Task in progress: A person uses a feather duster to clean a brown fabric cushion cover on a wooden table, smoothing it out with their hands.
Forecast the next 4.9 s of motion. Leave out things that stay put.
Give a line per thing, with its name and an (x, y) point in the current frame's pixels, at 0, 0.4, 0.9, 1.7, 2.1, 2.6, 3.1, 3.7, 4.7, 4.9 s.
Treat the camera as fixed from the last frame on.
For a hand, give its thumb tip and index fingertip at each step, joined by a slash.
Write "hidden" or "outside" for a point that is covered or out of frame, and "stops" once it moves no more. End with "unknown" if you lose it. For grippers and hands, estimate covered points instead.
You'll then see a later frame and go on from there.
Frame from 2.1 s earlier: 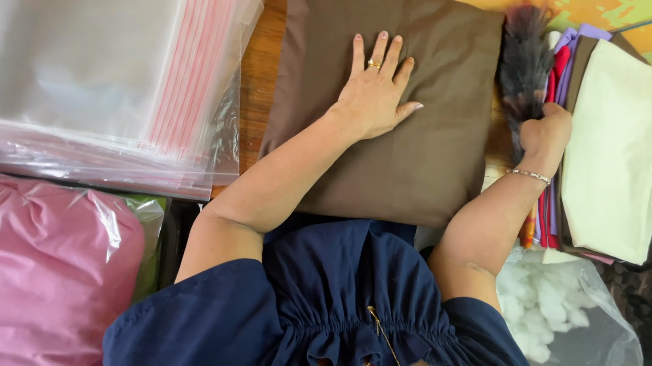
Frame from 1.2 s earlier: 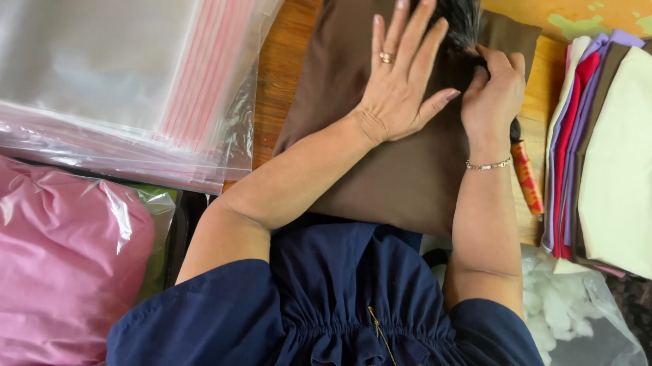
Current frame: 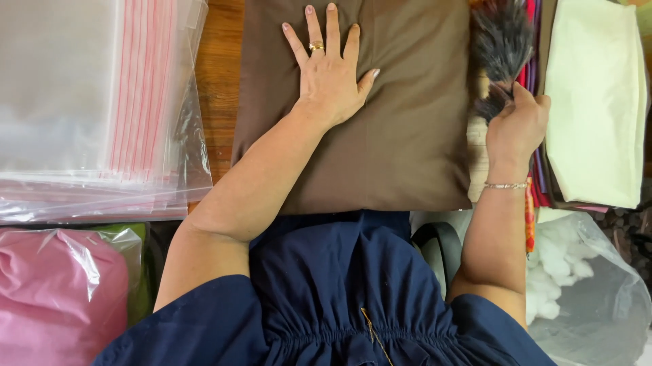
black feather duster with orange handle: (504, 86) (471, 100) (542, 98) (437, 139) (545, 113) (457, 92) (398, 99) (403, 104) (516, 103) (399, 131)
brown fabric cushion: (357, 97) (356, 93) (370, 81) (420, 101) (389, 101) (357, 104) stops
left hand: (375, 69)/(353, 24) (376, 89)/(352, 20) (340, 52)/(335, 43) (389, 120)/(369, 77) (321, 115)/(325, 105) (374, 100)/(357, 53) (371, 100)/(352, 68) (373, 98)/(347, 81) (378, 91)/(340, 24) (375, 92)/(335, 21)
right hand: (515, 108)/(513, 80) (487, 111)/(484, 87) (557, 110)/(556, 74) (448, 141)/(442, 113) (554, 119)/(551, 100) (476, 105)/(466, 80) (431, 103)/(417, 80) (438, 108)/(425, 82) (520, 115)/(518, 92) (431, 137)/(420, 113)

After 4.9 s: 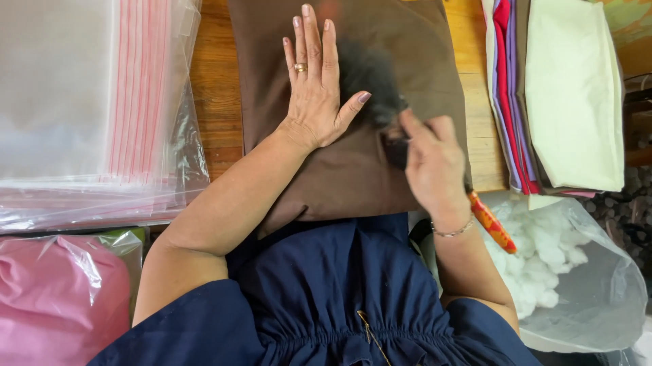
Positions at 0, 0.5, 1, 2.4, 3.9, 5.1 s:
black feather duster with orange handle: (393, 127) (450, 106) (438, 108) (490, 84) (477, 89) (488, 88)
left hand: (368, 92)/(328, 27) (367, 87)/(331, 26) (364, 82)/(334, 28) (360, 80)/(341, 42) (374, 109)/(368, 59) (377, 97)/(351, 43)
right hand: (424, 134)/(411, 112) (469, 124)/(464, 99) (459, 123)/(457, 95) (504, 96)/(494, 75) (404, 120)/(425, 80) (492, 117)/(502, 116)

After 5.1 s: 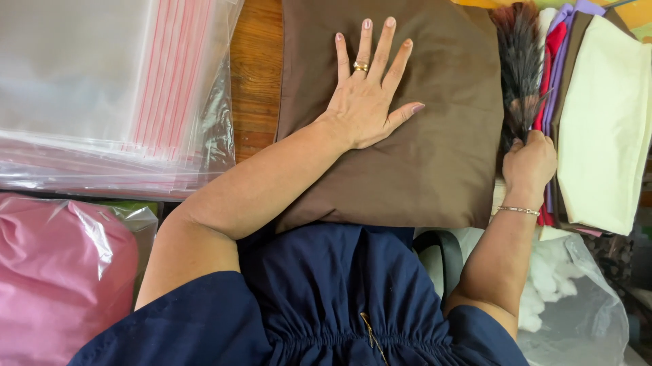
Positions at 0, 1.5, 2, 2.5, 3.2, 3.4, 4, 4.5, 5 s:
black feather duster with orange handle: (523, 110) (457, 179) (543, 154) (531, 128) (513, 92) (529, 102) (498, 98) (417, 94) (462, 73)
brown fabric cushion: (389, 112) (389, 112) (391, 132) (409, 123) (441, 106) (439, 108) (437, 110) (413, 108) (416, 117)
left hand: (423, 104)/(408, 41) (386, 50)/(365, 0) (362, 70)/(376, 52) unknown
right hand: (521, 140)/(531, 142) (485, 192)/(482, 177) (567, 191)/(570, 175) unknown

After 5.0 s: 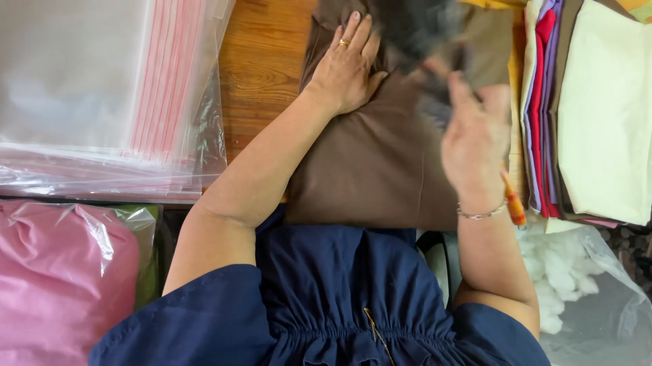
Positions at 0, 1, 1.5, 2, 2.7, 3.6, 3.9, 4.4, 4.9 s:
black feather duster with orange handle: (436, 71) (474, 87) (461, 92) (464, 91) (519, 91) (424, 111) (517, 106) (510, 119) (478, 119)
brown fabric cushion: (399, 117) (403, 116) (399, 113) (397, 111) (396, 114) (385, 98) stops
left hand: (382, 77)/(376, 32) (361, 58)/(349, 39) (368, 36)/(369, 27) (336, 7)/outside (396, 90)/(388, 35) (408, 124)/(396, 76) (406, 116)/(395, 55) (392, 108)/(384, 45) (383, 119)/(385, 47)
right hand: (469, 108)/(459, 75) (488, 120)/(488, 98) (465, 130)/(471, 105) (477, 122)/(482, 100) (528, 129)/(533, 105) (456, 140)/(450, 120) (528, 139)/(533, 116) (516, 152)/(521, 129) (497, 154)/(496, 128)

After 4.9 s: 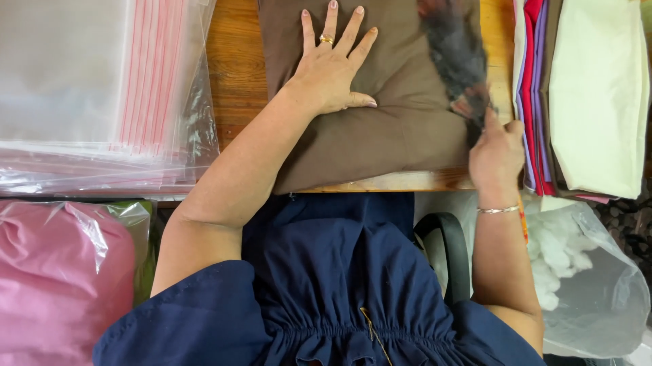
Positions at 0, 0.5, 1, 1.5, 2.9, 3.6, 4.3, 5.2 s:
black feather duster with orange handle: (471, 100) (470, 91) (464, 106) (507, 67) (520, 64) stops
left hand: (376, 102)/(375, 28) (390, 159)/(370, 62) (380, 117)/(351, 48) (365, 142)/(344, 73) (367, 36)/outside (344, 18)/outside (371, 43)/(362, 2) (367, 44)/(361, 1)
right hand: (490, 135)/(489, 108) (494, 109)/(493, 92) (489, 130)/(482, 111) (506, 81)/(527, 64) (436, 34)/(457, 6) (434, 30)/(458, 3) (454, 23)/(479, 8) (370, 65)/(374, 25)

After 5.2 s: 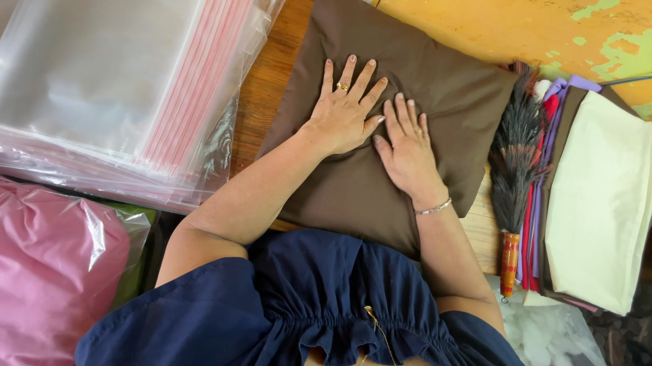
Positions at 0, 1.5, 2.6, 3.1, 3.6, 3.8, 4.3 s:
brown fabric cushion: (385, 132) (400, 129) (388, 140) stops
left hand: (382, 118)/(384, 80) (398, 109)/(390, 70) (385, 122)/(372, 80) (377, 129)/(370, 85) (378, 127)/(369, 82) (383, 124)/(372, 83) (382, 130)/(373, 85)
right hand: (382, 135)/(392, 101) (478, 117)/(497, 111) (419, 134)/(437, 105) (421, 139)/(437, 111) (464, 152)/(475, 127) (402, 168)/(412, 134) (409, 168)/(423, 132)

